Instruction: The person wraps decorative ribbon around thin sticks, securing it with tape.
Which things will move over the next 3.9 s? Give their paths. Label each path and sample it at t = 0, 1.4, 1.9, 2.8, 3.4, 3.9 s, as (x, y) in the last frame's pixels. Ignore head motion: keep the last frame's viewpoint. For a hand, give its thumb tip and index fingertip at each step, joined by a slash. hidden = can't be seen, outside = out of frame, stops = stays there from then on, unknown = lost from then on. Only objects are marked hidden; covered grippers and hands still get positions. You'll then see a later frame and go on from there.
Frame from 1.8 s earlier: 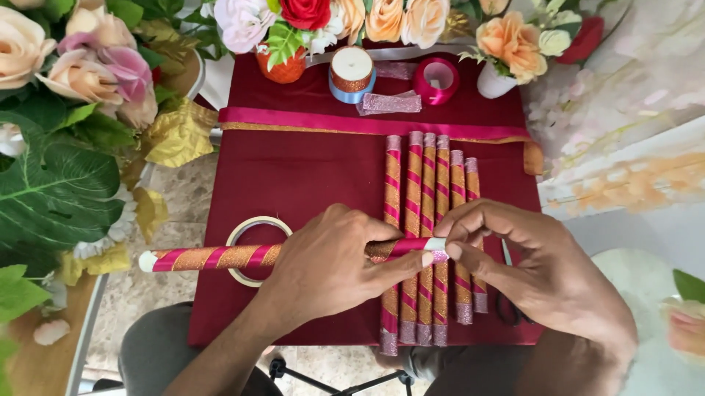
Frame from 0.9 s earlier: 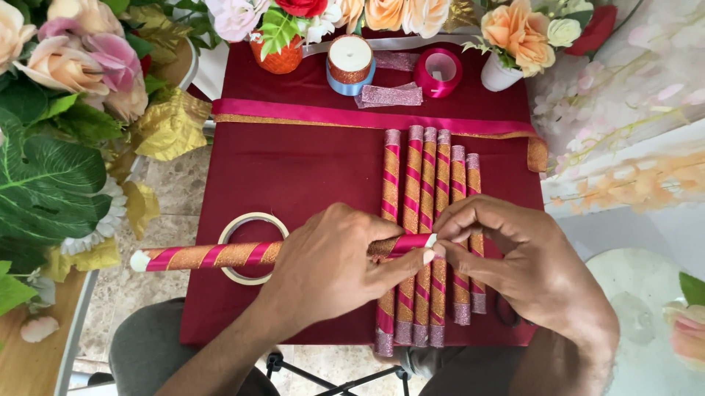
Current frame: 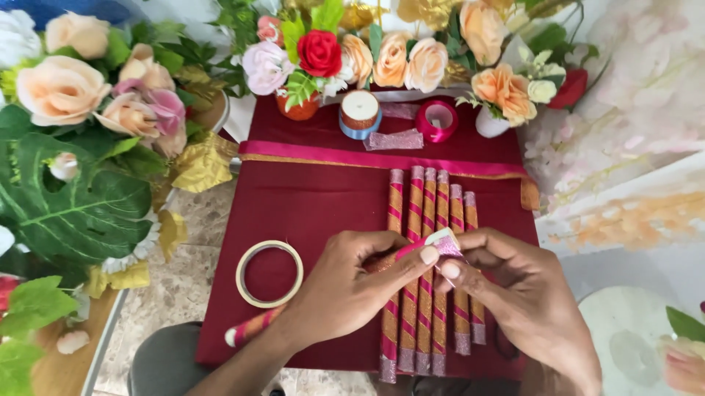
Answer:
stick wrapped in gold and pink ribbon: (342, 288) (364, 320) (371, 325) (366, 317) (374, 319) (384, 322)
pink glitter ribbon strip: (447, 247) (446, 251) (448, 256) (436, 240) (435, 240) (439, 249)
left hand: (433, 261)/(426, 280) (428, 243)/(432, 293) (432, 246)/(434, 311) (419, 226)/(400, 282) (417, 229)/(402, 288) (422, 242)/(418, 304)
right hand: (445, 267)/(436, 256) (456, 259)/(461, 260) (456, 262)/(450, 235) (446, 248)/(447, 259) (444, 246)/(441, 255) (448, 261)/(434, 237)

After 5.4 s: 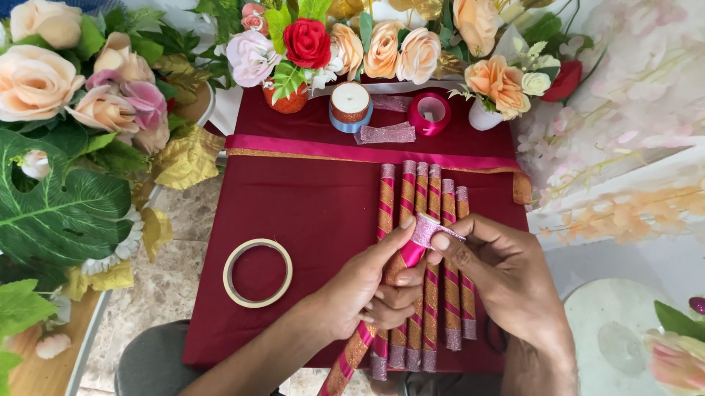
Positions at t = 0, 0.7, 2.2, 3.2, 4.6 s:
stick wrapped in gold and pink ribbon: (376, 312) (376, 316) (372, 312) (378, 315) (412, 323)
pink glitter ribbon strip: (427, 231) (431, 239) (432, 224) (435, 239) (461, 262)
left hand: (409, 218)/(397, 281) (417, 226)/(399, 300) (414, 225)/(404, 279) (410, 236)/(393, 297) (453, 266)/(427, 320)
right hand: (436, 241)/(431, 254) (437, 251)/(424, 225) (438, 237)/(434, 247) (438, 253)/(431, 220) outside

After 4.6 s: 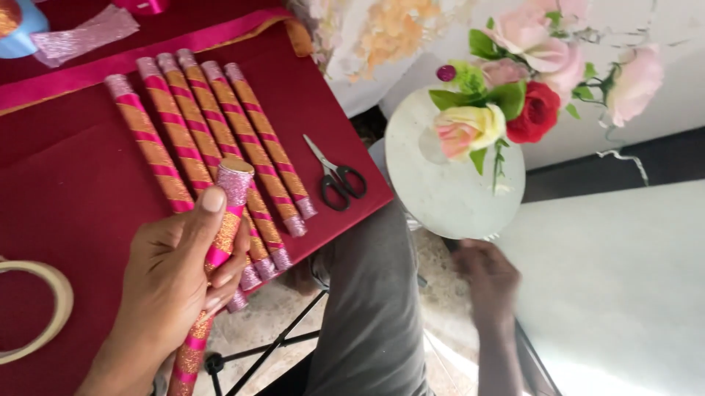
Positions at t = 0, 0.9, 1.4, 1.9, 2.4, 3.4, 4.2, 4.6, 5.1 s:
stick wrapped in gold and pink ribbon: (209, 286) (221, 290) (211, 314) (207, 316) (200, 317) (205, 329) (155, 269) (215, 224) (187, 285)
pink glitter ribbon strip: (233, 183) (245, 188) (258, 183) (254, 179) (239, 181) (255, 194) outside (41, 263) hidden
left hand: (218, 196)/(238, 266) (233, 196)/(250, 261) (243, 196)/(242, 257) (242, 201)/(252, 251) (232, 195)/(235, 256) (228, 214)/(253, 282) outside/(51, 202) outside (154, 160)/(222, 209)
right hand: (464, 249)/(463, 243) (499, 238)/(495, 239) (506, 236)/(501, 228) (351, 194)/(346, 192) (280, 185)/(278, 189) (272, 206)/(251, 189) (286, 322)/(257, 301) (359, 184)/(336, 192) (158, 79)/(239, 145)

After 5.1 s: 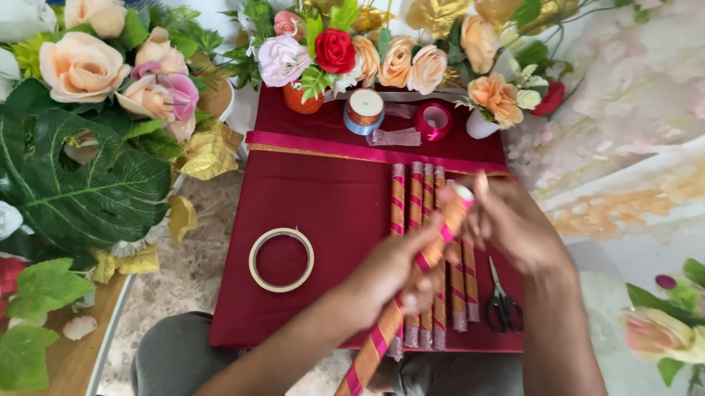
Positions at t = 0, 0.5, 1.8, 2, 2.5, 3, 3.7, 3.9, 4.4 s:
stick wrapped in gold and pink ribbon: (403, 297) (338, 255) (347, 260) (347, 261) (347, 257) (351, 263) (381, 270) (388, 280) (362, 272)
pink glitter ribbon strip: hidden hidden hidden hidden hidden hidden (314, 352) (301, 346) (266, 331)
pink glitter ribbon strip: (395, 137) hidden hidden hidden hidden (411, 122) (470, 234) (484, 243) (454, 243)
left hand: (442, 215)/(453, 263) (342, 153)/(371, 188) (358, 164)/(384, 199) (361, 164)/(385, 200) (360, 165)/(386, 200) (372, 167)/(397, 197) (429, 208)/(445, 236) (441, 235)/(430, 268) (448, 235)/(445, 232)
right hand: (476, 179)/(480, 231) (384, 149)/(388, 132) (384, 150)/(381, 140) (383, 150)/(385, 141) (392, 140)/(391, 136) (412, 122)/(413, 117) (480, 226)/(481, 218) (495, 235)/(497, 230) (468, 235)/(468, 232)

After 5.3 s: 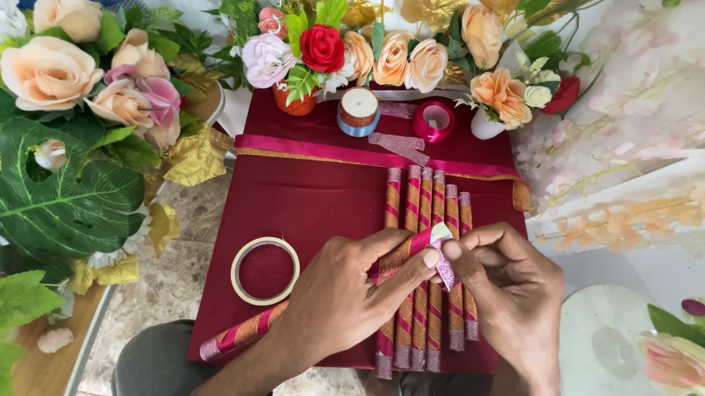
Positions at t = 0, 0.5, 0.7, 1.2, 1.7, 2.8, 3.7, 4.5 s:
stick wrapped in gold and pink ribbon: (327, 291) (325, 289) (323, 286) (334, 284) (384, 276) (353, 285) (330, 289) (323, 293)
pink glitter ribbon strip: (210, 350) (207, 345) (202, 336) (238, 299) hidden (250, 279) (215, 272) (199, 283)
pink glitter ribbon strip: (444, 266) (442, 267) (441, 268) (454, 276) (466, 285) (490, 303) (474, 321) hidden
left hand: (436, 264)/(410, 262) (433, 265)/(404, 266) (433, 267)/(406, 260) (436, 276)/(408, 284) (449, 291)/(439, 279) (471, 305)/(440, 309) (464, 325)/(422, 318) (468, 323)/(423, 305)
right hand: (451, 247)/(459, 257) (449, 249)/(458, 256) (448, 253)/(447, 227) (533, 330)/(526, 315) outside outside (487, 322)/(483, 308) (481, 321)/(468, 305)

